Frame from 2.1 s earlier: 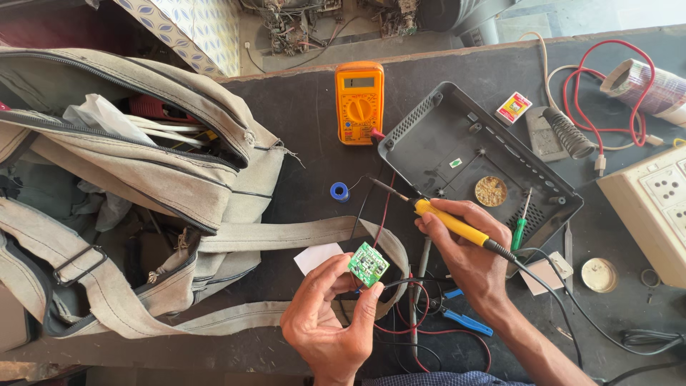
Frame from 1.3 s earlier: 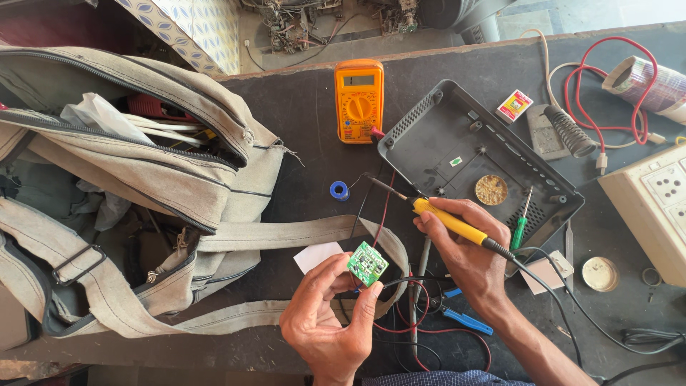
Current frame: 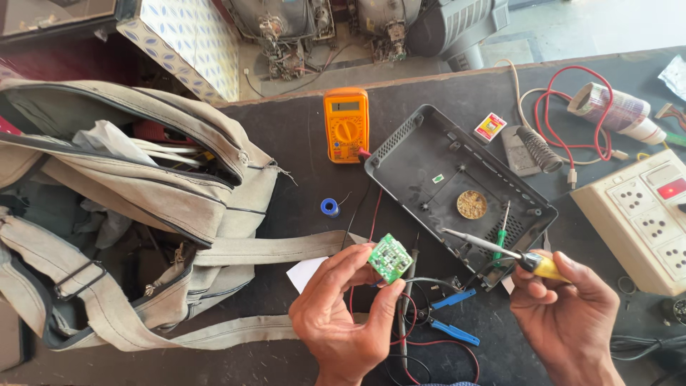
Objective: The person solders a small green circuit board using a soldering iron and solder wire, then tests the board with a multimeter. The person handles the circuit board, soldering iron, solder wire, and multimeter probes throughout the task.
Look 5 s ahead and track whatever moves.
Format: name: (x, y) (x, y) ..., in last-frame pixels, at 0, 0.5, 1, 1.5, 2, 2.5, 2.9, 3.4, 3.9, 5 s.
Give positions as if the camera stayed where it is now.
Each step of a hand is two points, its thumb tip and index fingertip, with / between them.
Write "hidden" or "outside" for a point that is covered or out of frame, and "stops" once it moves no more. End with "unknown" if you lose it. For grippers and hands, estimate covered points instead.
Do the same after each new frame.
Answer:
small green circuit board: (390, 258) (419, 260) (425, 261) (424, 260) (424, 261) (424, 262) (426, 262) (425, 263) (427, 265) (429, 266)
yellow-handled soldering iron: (527, 262) (552, 305) (551, 308) (547, 306) (548, 307) (553, 308) (552, 309) (549, 309) (553, 308) (555, 311)
left hand: (395, 282)/(366, 247) (424, 284)/(394, 244) (429, 284)/(401, 244) (428, 284)/(400, 244) (428, 285)/(400, 246) (428, 286)/(400, 245) (429, 286)/(400, 246) (426, 287)/(400, 246) (428, 289)/(404, 247) (428, 289)/(407, 247)
right hand: (567, 260)/(537, 265) (611, 318)/(574, 299) (611, 327)/(581, 310) (605, 323)/(575, 306) (605, 325)/(578, 308) (613, 327)/(586, 312) (614, 329)/(587, 313) (607, 327)/(583, 313) (618, 324)/(584, 307) (624, 331)/(590, 313)

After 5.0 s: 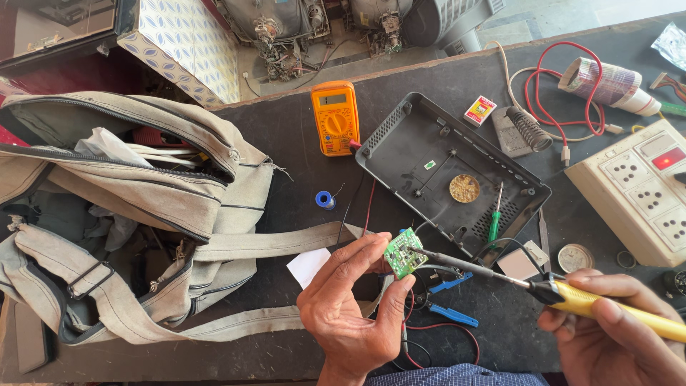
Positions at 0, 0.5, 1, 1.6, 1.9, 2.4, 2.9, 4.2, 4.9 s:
yellow-handled soldering iron: (548, 293) (571, 289) (564, 294) (559, 296) (556, 296) (553, 289) (546, 282) (551, 297) (549, 308)
right hand: (617, 309)/(583, 292) (636, 307)/(613, 300) (631, 307)/(598, 300) (625, 308)/(592, 301) (623, 309)/(586, 299) (620, 305)/(584, 296) (610, 291)/(571, 281) (618, 307)/(587, 299) (615, 320)/(584, 305)

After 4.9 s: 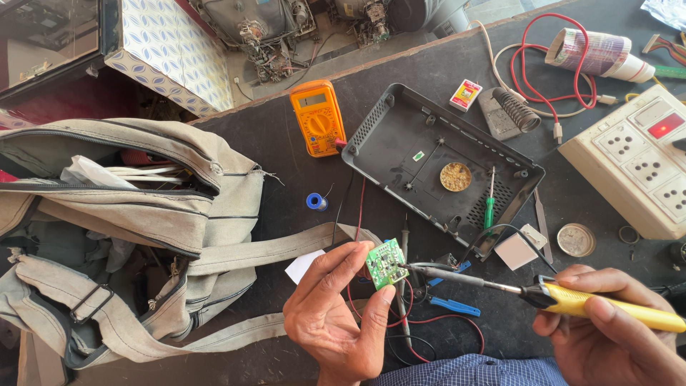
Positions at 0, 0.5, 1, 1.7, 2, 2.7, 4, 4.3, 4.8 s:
small green circuit board: (387, 264) (387, 263) (388, 259) (397, 231) (391, 229) (377, 224) (375, 262) (384, 261) (388, 260)
yellow-handled soldering iron: (539, 296) (536, 295) (530, 290) (522, 281) hidden hidden (561, 266) (550, 292) (544, 289)
left hand: (385, 287)/(362, 242) (390, 287)/(362, 245) (395, 282)/(364, 245) (413, 239)/(379, 210) unknown
right hand: (606, 305)/(574, 291) (602, 305)/(573, 291) (597, 296)/(562, 285) (566, 256)/(539, 264) unknown

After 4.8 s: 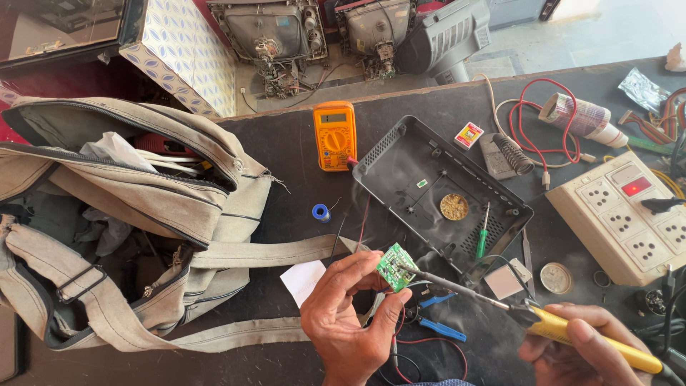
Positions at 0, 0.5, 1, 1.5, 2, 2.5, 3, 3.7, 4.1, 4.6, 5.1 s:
small green circuit board: (398, 268) (398, 268) (397, 268) (398, 268) (400, 269) (403, 270) (406, 270) (408, 270) stops
yellow-handled soldering iron: (527, 315) (521, 314) (511, 314) (516, 317) (517, 315) (523, 312) (528, 311) (538, 317) (530, 320) (526, 315) (529, 319)
left hand: (403, 293)/(376, 256) (406, 291)/(378, 257) (406, 291)/(377, 259) (405, 292)/(376, 260) (406, 291)/(380, 259) (408, 292)/(384, 260) (412, 293)/(387, 257) stops
right hand: (583, 331)/(557, 324) (573, 320)/(543, 313) (559, 317)/(527, 316) (569, 321)/(533, 319) (574, 322)/(538, 316) (580, 315)/(547, 311) (584, 316)/(550, 309) (595, 325)/(566, 317) (586, 328)/(558, 319) (581, 316)/(546, 310) (586, 326)/(555, 317)

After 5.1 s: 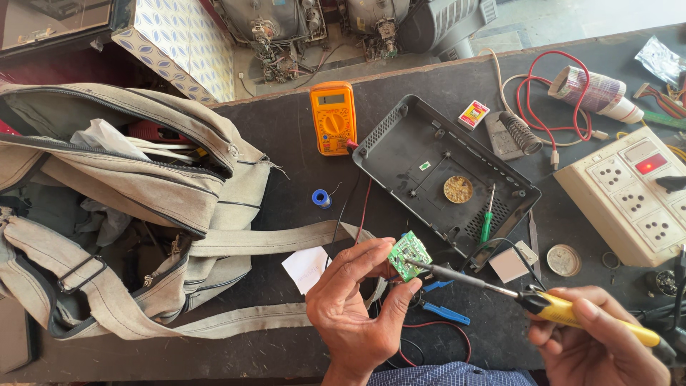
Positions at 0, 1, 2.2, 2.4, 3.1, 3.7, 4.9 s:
right hand: (593, 309)/(560, 300) (591, 312)/(561, 302) (584, 309)/(555, 302) (583, 311)/(556, 304) (596, 318)/(569, 308) (594, 316)/(568, 308) (603, 318)/(575, 310)

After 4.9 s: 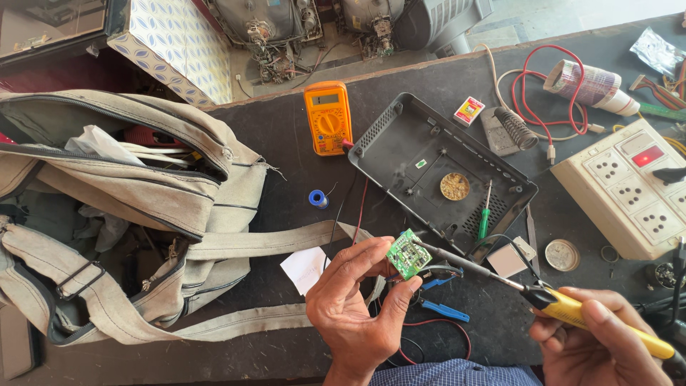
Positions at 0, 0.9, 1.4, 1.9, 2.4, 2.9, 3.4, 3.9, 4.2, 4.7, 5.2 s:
small green circuit board: hidden (408, 255) (409, 255) (409, 255) (407, 255) (402, 249) (347, 253) (334, 251) (328, 251) stops
yellow-handled soldering iron: (540, 298) (542, 298) (540, 298) (531, 289) (539, 294) (554, 291) (442, 227) (396, 204) (389, 204) stops
right hand: (600, 310)/(572, 303) (601, 310)/(574, 302) (597, 310)/(570, 300) (585, 295)/(552, 288) (601, 304)/(565, 294) (613, 305)/(585, 303) (444, 229)/(444, 216) (388, 205)/(390, 196) (381, 204)/(384, 195) stops

